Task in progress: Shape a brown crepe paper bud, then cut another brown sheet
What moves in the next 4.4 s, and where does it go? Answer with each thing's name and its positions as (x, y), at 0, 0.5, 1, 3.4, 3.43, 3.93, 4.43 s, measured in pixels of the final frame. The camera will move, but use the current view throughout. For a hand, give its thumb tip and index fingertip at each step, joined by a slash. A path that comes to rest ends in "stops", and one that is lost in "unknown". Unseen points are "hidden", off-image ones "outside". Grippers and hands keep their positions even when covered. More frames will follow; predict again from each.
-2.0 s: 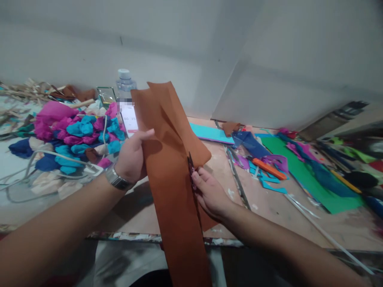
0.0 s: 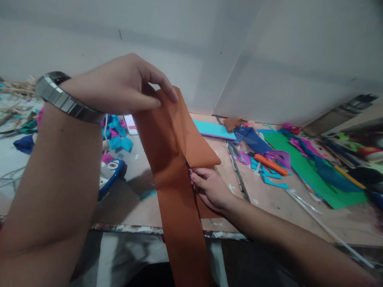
left hand: (156, 102)/(172, 100) (157, 101)/(172, 99) (158, 101)/(171, 99) (160, 103)/(176, 99) (161, 103)/(177, 99) (161, 100)/(177, 100) (166, 102)/(178, 100)
right hand: (187, 174)/(184, 175) (188, 176)/(184, 172) (190, 174)/(188, 178) (192, 170)/(192, 173) (193, 169)/(192, 174) (199, 166)/(191, 180) (195, 166)/(190, 181)

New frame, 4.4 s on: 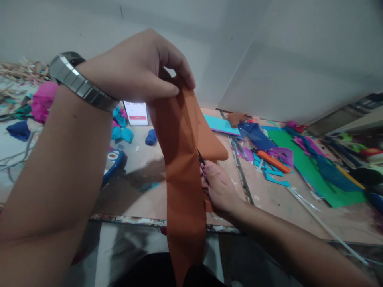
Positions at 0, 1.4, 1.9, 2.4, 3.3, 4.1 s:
small scissors: (202, 163) hidden (202, 157) (206, 157) stops
left hand: (180, 91)/(192, 89) (176, 91)/(190, 91) (176, 89)/(190, 90) (186, 93)/(198, 89) (184, 100)/(199, 92) (184, 101)/(198, 90)

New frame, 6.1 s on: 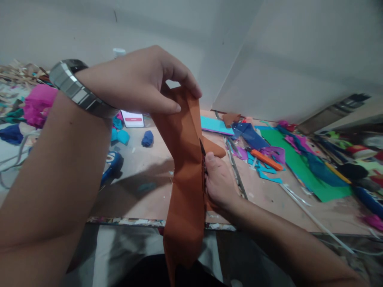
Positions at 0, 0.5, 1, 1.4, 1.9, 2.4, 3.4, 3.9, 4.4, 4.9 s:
small scissors: (203, 151) (203, 152) (203, 150) (202, 148) (202, 148) (200, 148) (202, 146) stops
left hand: (183, 110)/(199, 99) (192, 112)/(196, 98) (185, 113)/(199, 102) (189, 116)/(198, 101) (186, 114)/(202, 105) (184, 113)/(202, 103) (183, 115)/(202, 106) (187, 114)/(200, 106) (188, 114)/(201, 107) (186, 120)/(203, 108)
right hand: (207, 150)/(190, 161) (206, 150)/(189, 163) (206, 149)/(192, 165) (204, 148)/(191, 163) (206, 145)/(186, 155) (201, 147)/(185, 150) (206, 149)/(197, 169) (203, 148)/(194, 169) stops

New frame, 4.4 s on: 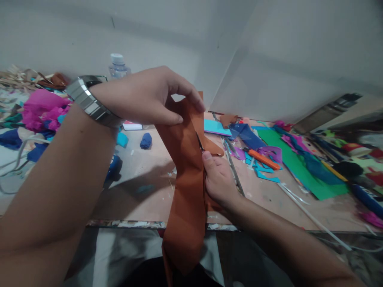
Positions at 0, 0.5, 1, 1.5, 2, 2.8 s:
small scissors: (201, 147) (201, 147) (199, 138) (196, 134) (197, 134) (200, 136)
left hand: (189, 120)/(200, 113) (187, 125)/(202, 114) (183, 124)/(204, 113) (179, 123)/(203, 112) (179, 124)/(203, 114) (181, 120)/(207, 106)
right hand: (203, 151)/(195, 172) (204, 151)/(195, 170) (202, 141)/(196, 164) (198, 137)/(196, 163) (198, 136)/(195, 161) (203, 136)/(204, 162)

